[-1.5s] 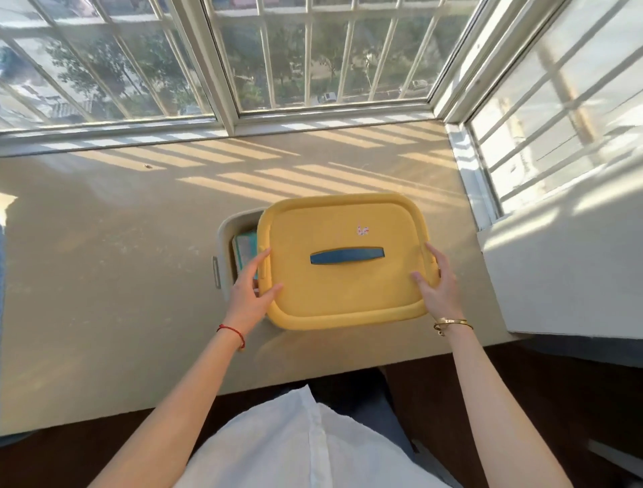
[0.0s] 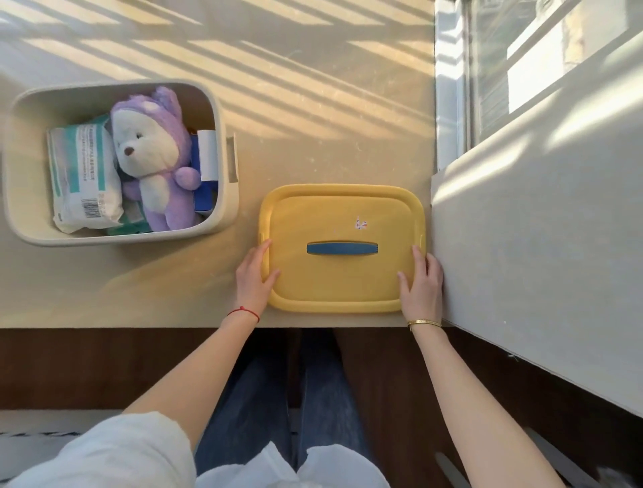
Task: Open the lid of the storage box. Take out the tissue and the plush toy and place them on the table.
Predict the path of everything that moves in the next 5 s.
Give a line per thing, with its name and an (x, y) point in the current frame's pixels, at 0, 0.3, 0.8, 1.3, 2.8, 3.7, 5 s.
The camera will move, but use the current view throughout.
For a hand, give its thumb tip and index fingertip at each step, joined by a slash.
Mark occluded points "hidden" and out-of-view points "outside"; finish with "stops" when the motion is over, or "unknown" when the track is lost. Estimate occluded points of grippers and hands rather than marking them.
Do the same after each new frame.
purple plush bear: (156, 161) (156, 161) (156, 161) (156, 161) (130, 156) (2, 142) outside
teal and white tissue pack: (85, 176) (85, 176) (85, 176) (85, 176) (72, 159) outside outside
left hand: (277, 270)/(268, 242) (245, 274)/(238, 249) (6, 292)/outside outside (70, 177)/(45, 125) outside outside
right hand: (402, 274)/(417, 247) (403, 273)/(415, 252) (275, 256)/(285, 222) (118, 202)/(134, 167) (118, 171)/(139, 103) outside/(7, 78) outside

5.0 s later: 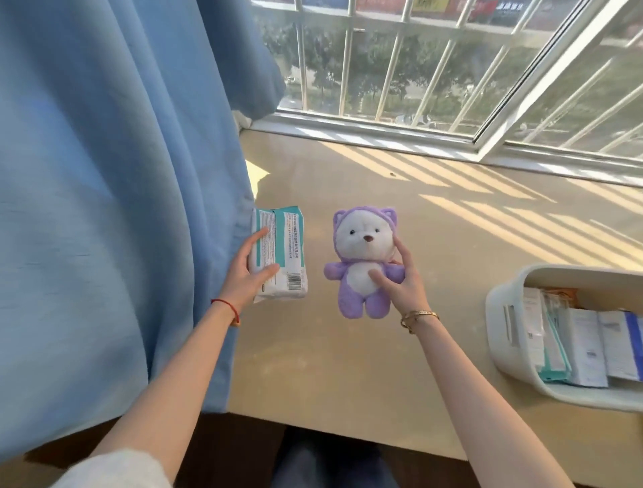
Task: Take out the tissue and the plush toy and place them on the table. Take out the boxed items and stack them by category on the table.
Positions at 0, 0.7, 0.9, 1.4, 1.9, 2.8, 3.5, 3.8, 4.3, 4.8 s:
purple plush bear: (364, 261) (345, 246) (345, 246) (350, 249) stops
tall white carton with barcode: (533, 322) (533, 322) (533, 322) (533, 322) (533, 322) (533, 322) (530, 325) (540, 334) (557, 340) (586, 342)
white and blue carton: (621, 345) (621, 345) (621, 345) (621, 345) (621, 345) (621, 345) (619, 337) (605, 342) (619, 351) (640, 355)
left hand: (277, 268)/(269, 230) (281, 254)/(278, 225) (278, 253)/(272, 225) (272, 269)/(274, 248) (349, 350)/(350, 319) (606, 367)/(605, 338) (537, 346)/(527, 313) (548, 361)/(538, 318) (567, 366)/(556, 313) (591, 360)/(572, 310)
right hand: (372, 271)/(389, 237) (350, 260)/(367, 232) (348, 259)/(368, 231) (409, 297)/(418, 272) (553, 417)/(574, 385) outside (627, 359)/(632, 330) (613, 364)/(611, 334) (642, 365)/(633, 334) outside

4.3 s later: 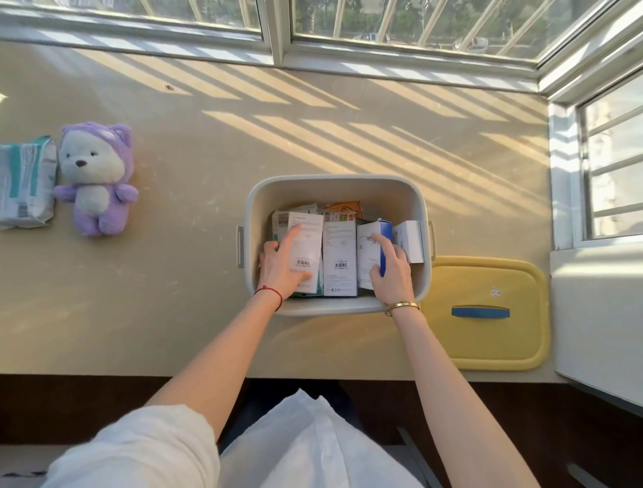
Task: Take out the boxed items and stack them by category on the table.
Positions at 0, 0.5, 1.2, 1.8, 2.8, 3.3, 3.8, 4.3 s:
tall white carton with barcode: (303, 252) (301, 248) (130, 301) outside (5, 276) (11, 277) stops
white and blue carton: (374, 255) (366, 256) (252, 293) outside (67, 275) stops
left hand: (311, 275)/(300, 224) (301, 266)/(283, 217) (138, 333)/(87, 275) outside outside outside outside (82, 323)/(76, 295)
right hand: (378, 265)/(374, 235) (377, 269)/(381, 232) (270, 305)/(264, 262) outside (74, 287)/(70, 257) (68, 295)/(74, 271) (88, 353)/(93, 324) (303, 334)/(309, 303)

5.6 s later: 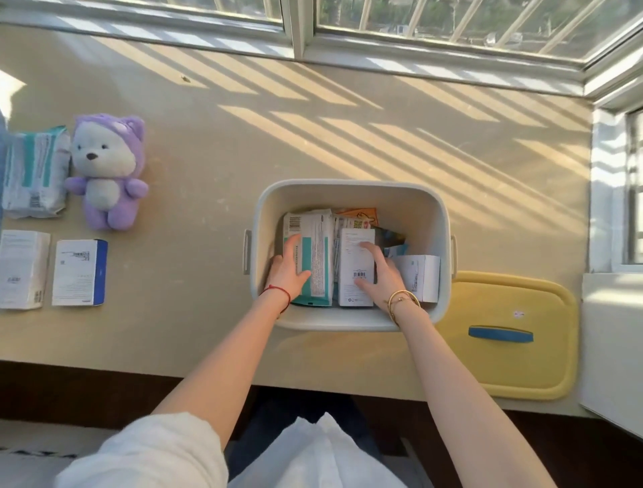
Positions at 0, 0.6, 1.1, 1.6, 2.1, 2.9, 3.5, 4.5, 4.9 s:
teal and white tissue pack: (308, 258) (317, 254) (321, 254) (292, 262) (171, 340) outside outside (25, 166) (25, 166)
tall white carton with barcode: (357, 267) (357, 264) (369, 260) (378, 267) (285, 315) outside (15, 214) outside (10, 267)
left hand: (307, 273)/(300, 233) (314, 269)/(308, 229) (320, 269)/(315, 224) (287, 286)/(277, 228) (159, 388)/(113, 319) outside outside outside outside
right hand: (360, 276)/(361, 242) (361, 276)/(363, 235) (372, 274)/(374, 233) (383, 286)/(394, 239) (292, 339)/(285, 283) outside outside outside outside

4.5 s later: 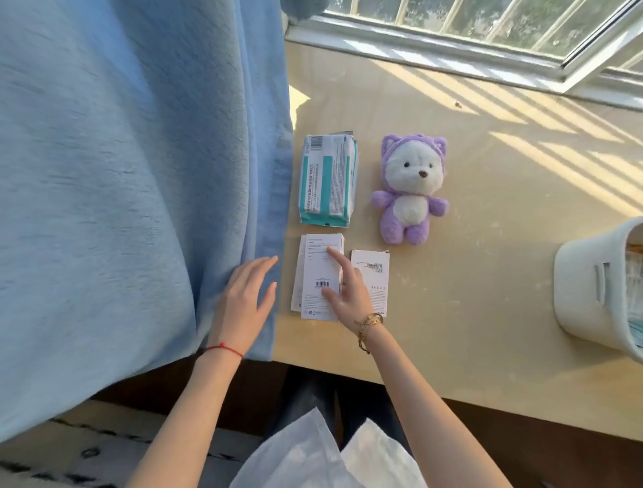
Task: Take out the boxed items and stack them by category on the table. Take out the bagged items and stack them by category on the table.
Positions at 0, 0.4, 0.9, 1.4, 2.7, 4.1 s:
left hand: (271, 285)/(272, 258) (253, 302)/(254, 278) (281, 305)/(286, 277) (468, 348)/(461, 314) (639, 294)/(634, 268) (609, 294)/(604, 279)
right hand: (325, 289)/(330, 249) (318, 289)/(320, 253) (403, 328)/(410, 295) (641, 403)/outside outside outside

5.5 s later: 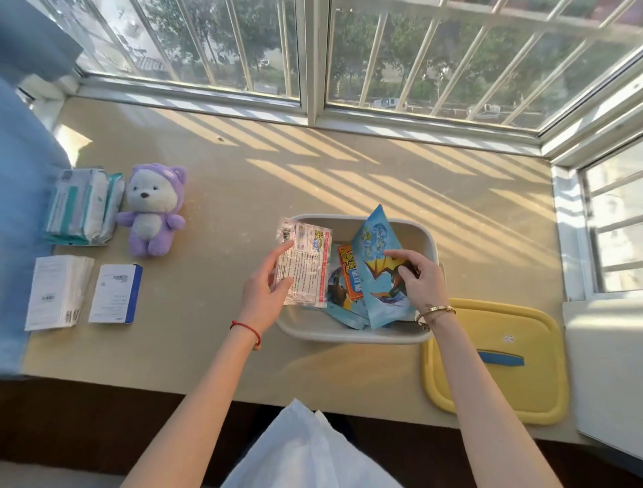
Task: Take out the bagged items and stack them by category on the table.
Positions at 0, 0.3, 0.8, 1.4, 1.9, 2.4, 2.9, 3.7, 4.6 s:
white and red printed packet: (302, 264) (255, 283) (96, 326) (132, 314) (179, 303) (185, 302) stops
blue pouch with dragon picture: (383, 270) (358, 283) (202, 305) (204, 314) (229, 305) (231, 305) stops
left hand: (289, 280)/(292, 242) (241, 308)/(233, 264) (83, 352)/(65, 305) (114, 331)/(116, 295) (162, 316)/(166, 286) (159, 309)/(159, 286) (103, 310)/(111, 292) (285, 316)/(286, 294) (331, 284)/(320, 266)
right hand: (403, 269)/(386, 254) (395, 285)/(384, 262) (245, 315)/(228, 286) (229, 327)/(223, 303) (251, 315)/(246, 297) (246, 322)/(253, 300) (259, 343)/(266, 324) (400, 303)/(406, 285) (366, 273)/(375, 249)

